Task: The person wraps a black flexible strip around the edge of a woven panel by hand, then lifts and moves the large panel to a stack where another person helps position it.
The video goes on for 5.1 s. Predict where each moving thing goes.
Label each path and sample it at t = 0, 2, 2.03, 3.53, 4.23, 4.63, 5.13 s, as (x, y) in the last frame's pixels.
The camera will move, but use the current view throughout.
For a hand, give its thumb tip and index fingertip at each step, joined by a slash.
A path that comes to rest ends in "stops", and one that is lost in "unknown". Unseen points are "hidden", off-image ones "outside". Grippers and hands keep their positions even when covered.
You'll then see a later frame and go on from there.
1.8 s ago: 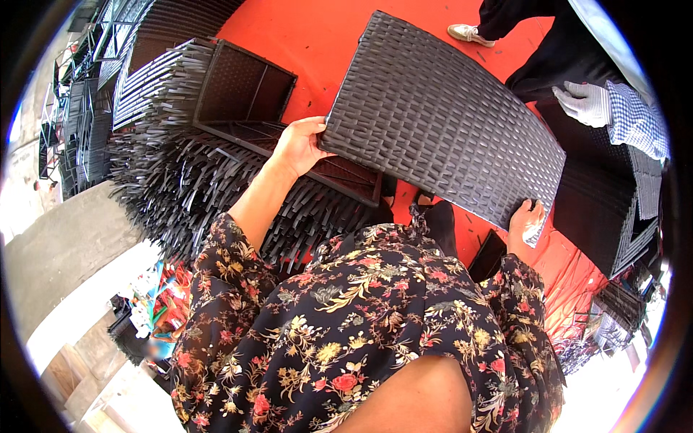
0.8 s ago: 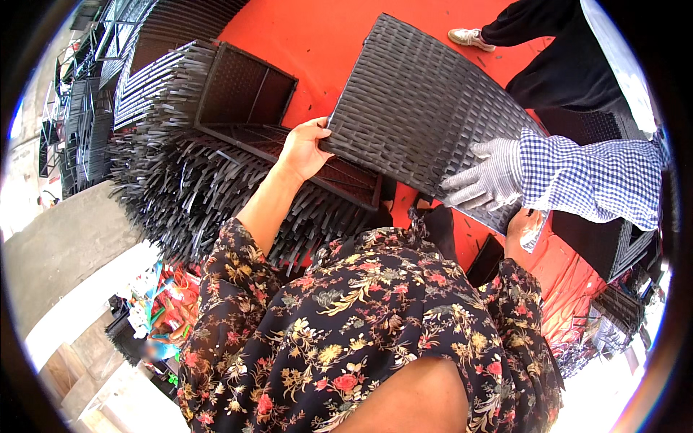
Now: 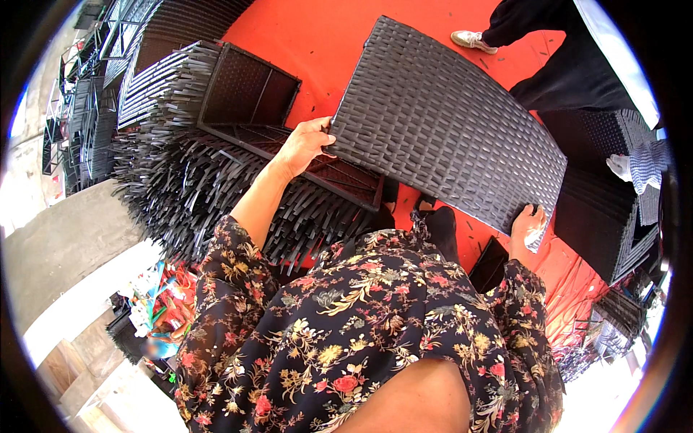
left hand: (331, 139)/(348, 125) (335, 133)/(347, 129) (335, 131)/(347, 129) (336, 114)/(348, 115) (337, 105)/(349, 103) stops

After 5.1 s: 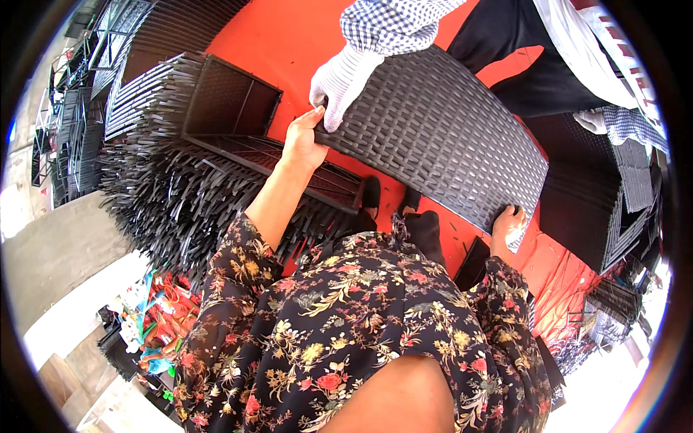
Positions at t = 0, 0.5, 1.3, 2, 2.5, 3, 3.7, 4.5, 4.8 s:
black woven rattan panel: (439, 135) (440, 139) (439, 139) (438, 140) (438, 139) (436, 140) (435, 133) (423, 135) (421, 136)
left hand: (319, 107)/(329, 105) (321, 107)/(331, 103) (313, 101)/(326, 99) (309, 97)/(325, 100) (303, 97)/(333, 101) (309, 124)/(317, 127) (323, 126)/(327, 126) (314, 128)/(326, 125) (314, 127)/(323, 126)

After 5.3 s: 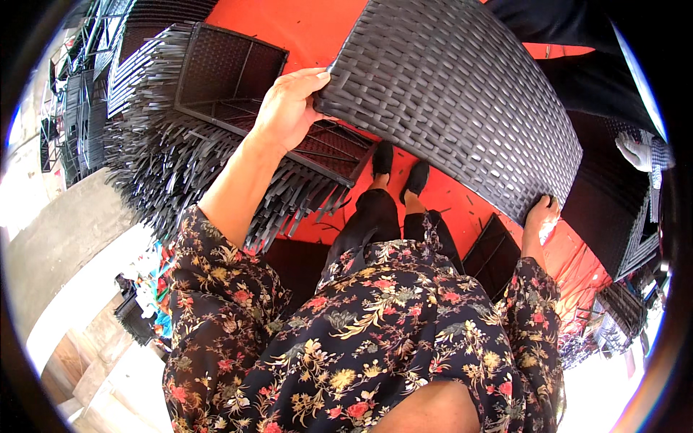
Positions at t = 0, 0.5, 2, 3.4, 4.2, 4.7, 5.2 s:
left hand: (322, 73)/(344, 74) (329, 70)/(348, 75) (332, 88)/(337, 100) (324, 95)/(339, 95) (330, 97)/(344, 95) stops

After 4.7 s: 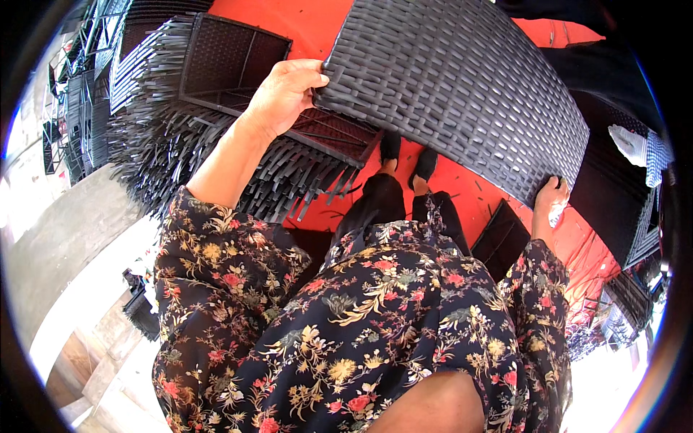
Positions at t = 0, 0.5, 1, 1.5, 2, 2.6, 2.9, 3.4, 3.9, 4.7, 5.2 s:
black woven rattan panel: (458, 87) (461, 82) (471, 73) (469, 74) (470, 74) (478, 75) (482, 73) (485, 74) (485, 75) (481, 80) (477, 83)
left hand: (324, 76)/(339, 76) (326, 76)/(344, 76) (328, 66)/(342, 60) (323, 51)/(341, 54) (313, 49)/(334, 52) (323, 45)/(340, 48) (324, 45)/(341, 46) (325, 44)/(339, 43) (329, 38)/(342, 38) (330, 36)/(352, 39) (326, 88)/(347, 67)
right hand: (555, 177)/(563, 178) (555, 177)/(563, 177) (552, 179)/(560, 180) (551, 187)/(559, 187) (551, 188)/(560, 191) (551, 189)/(559, 191) (551, 190)/(559, 192) (550, 190)/(558, 193) (551, 191)/(559, 193) (550, 190)/(559, 191) (553, 186)/(563, 187)

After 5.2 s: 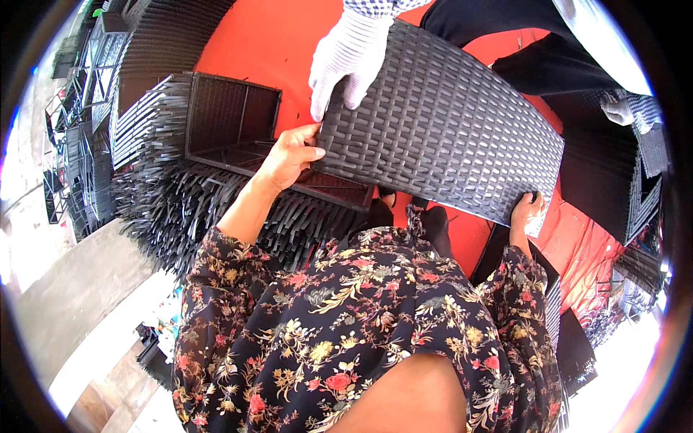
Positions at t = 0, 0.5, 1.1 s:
left hand: (323, 153)/(336, 133) (325, 158)/(337, 129) (328, 120)/(335, 120)

